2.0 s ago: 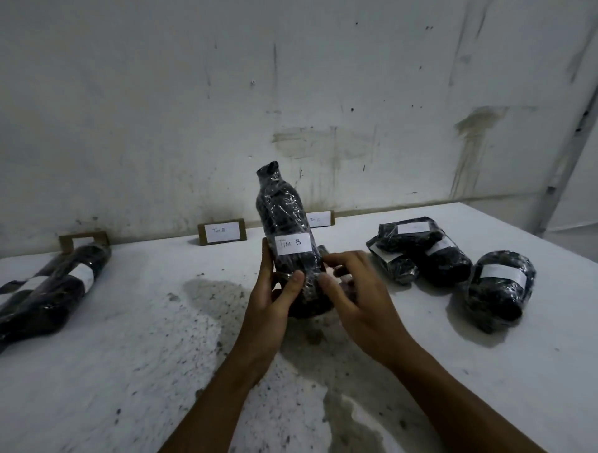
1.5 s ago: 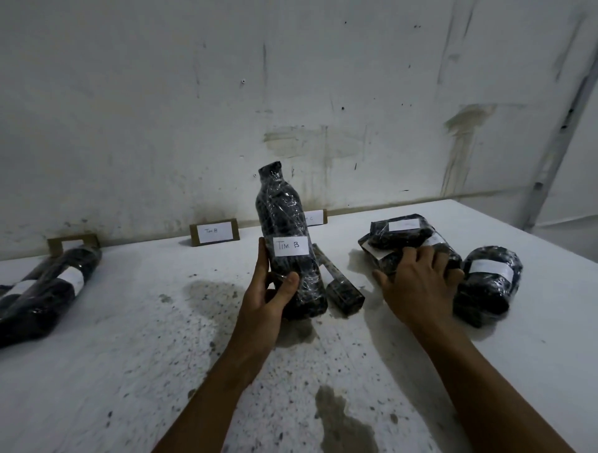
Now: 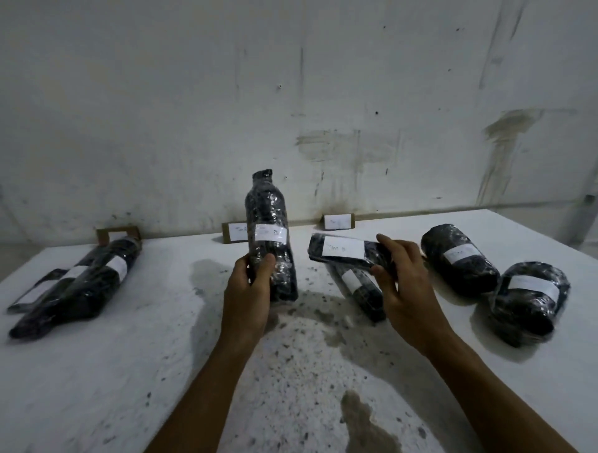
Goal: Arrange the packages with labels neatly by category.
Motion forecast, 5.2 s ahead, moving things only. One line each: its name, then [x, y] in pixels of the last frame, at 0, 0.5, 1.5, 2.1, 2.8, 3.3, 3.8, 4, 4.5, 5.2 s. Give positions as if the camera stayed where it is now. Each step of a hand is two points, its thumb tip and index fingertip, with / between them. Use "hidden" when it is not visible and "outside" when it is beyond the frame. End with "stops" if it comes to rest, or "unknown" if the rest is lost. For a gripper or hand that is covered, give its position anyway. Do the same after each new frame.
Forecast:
black wrapped bottle-shaped package: [270, 236] [211, 260] [199, 258] [205, 260] stops
flat black package labeled Tim B: [349, 251] [300, 283] [267, 257] [260, 243] [258, 243] stops
left hand: [267, 255]/[269, 254] [225, 257]/[191, 262] [191, 260]/[168, 270] [198, 258]/[185, 267] [194, 254]/[182, 266] [192, 254]/[182, 267] stops
right hand: [374, 265]/[378, 234] [326, 291]/[322, 255] [289, 259]/[293, 239] [281, 240]/[286, 228] [285, 250]/[285, 226] [284, 251]/[289, 224] [280, 243]/[285, 229] [273, 240]/[284, 236] [275, 251]/[280, 228] [274, 248]/[290, 221]

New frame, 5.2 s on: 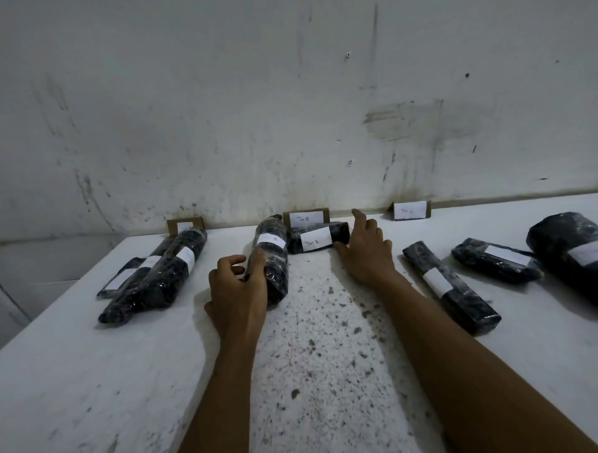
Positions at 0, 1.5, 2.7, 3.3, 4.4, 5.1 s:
flat black package labeled Tim B: [318, 237] [338, 241] stops
thick black cylindrical package: [572, 251] [583, 251] [377, 237] [360, 242] [314, 253] [315, 259]
left hand: [253, 245]/[248, 259] [392, 308]/[400, 296] [390, 277]/[344, 224] [368, 259]/[337, 235] [329, 278]/[310, 265] [435, 302]/[428, 293]
right hand: [338, 241]/[355, 211] [569, 278]/outside [387, 300]/[408, 257] [367, 291]/[376, 251] [329, 296]/[342, 250] [445, 298]/[456, 274]

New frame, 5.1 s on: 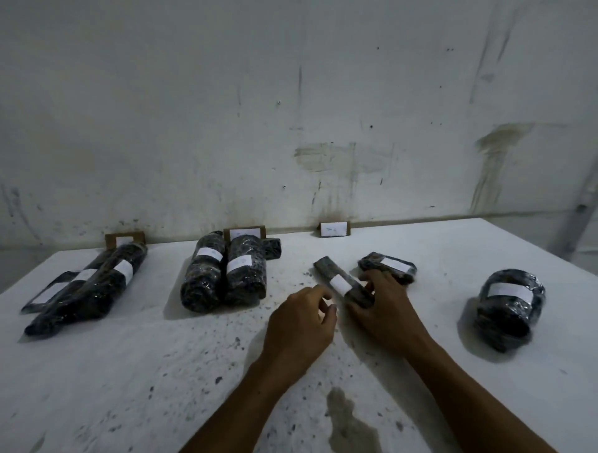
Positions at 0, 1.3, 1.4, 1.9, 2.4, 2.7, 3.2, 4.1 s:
long slim black package: [344, 283] [332, 264] [337, 267] [338, 269] [323, 261] [321, 267] [306, 257] [314, 261]
small flat black package: [388, 267] [388, 267] [388, 267] [386, 269] [382, 261] [368, 262] [355, 259] [352, 265]
left hand: [334, 300]/[332, 294] [341, 279]/[330, 254] [350, 283]/[332, 255] [351, 287]/[333, 263] [332, 275]/[319, 261] [338, 284]/[330, 270] [324, 267]/[314, 255] [313, 265]/[302, 259]
right hand: [346, 298]/[356, 279] [335, 296]/[337, 283] [350, 279]/[350, 277] [390, 284]/[399, 271] [384, 285]/[403, 248] [353, 277]/[373, 259] [354, 272]/[353, 266] [343, 273]/[377, 245]

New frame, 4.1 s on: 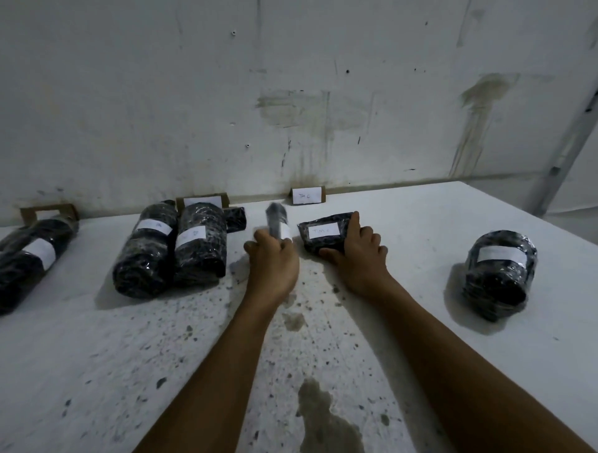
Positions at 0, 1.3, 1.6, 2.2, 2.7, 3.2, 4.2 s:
long slim black package: [279, 229] [302, 222] [306, 228] [305, 230] [304, 229] [304, 228] [301, 224]
small flat black package: [327, 234] [318, 206] stops
squat round black package: [500, 272] [500, 272] [500, 272] [500, 272] [496, 258] [404, 232] [343, 219]
left hand: [282, 235]/[270, 229] [301, 219]/[295, 215] [311, 222]/[300, 217] [308, 222]/[293, 212] [312, 223]/[291, 219] [312, 227]/[293, 222] [313, 231]/[297, 220]
right hand: [317, 243]/[355, 210] [320, 211]/[333, 200] [325, 214]/[334, 199] [343, 229]/[347, 202] [455, 250]/[520, 229] [400, 244]/[425, 215] [337, 228]/[365, 194]

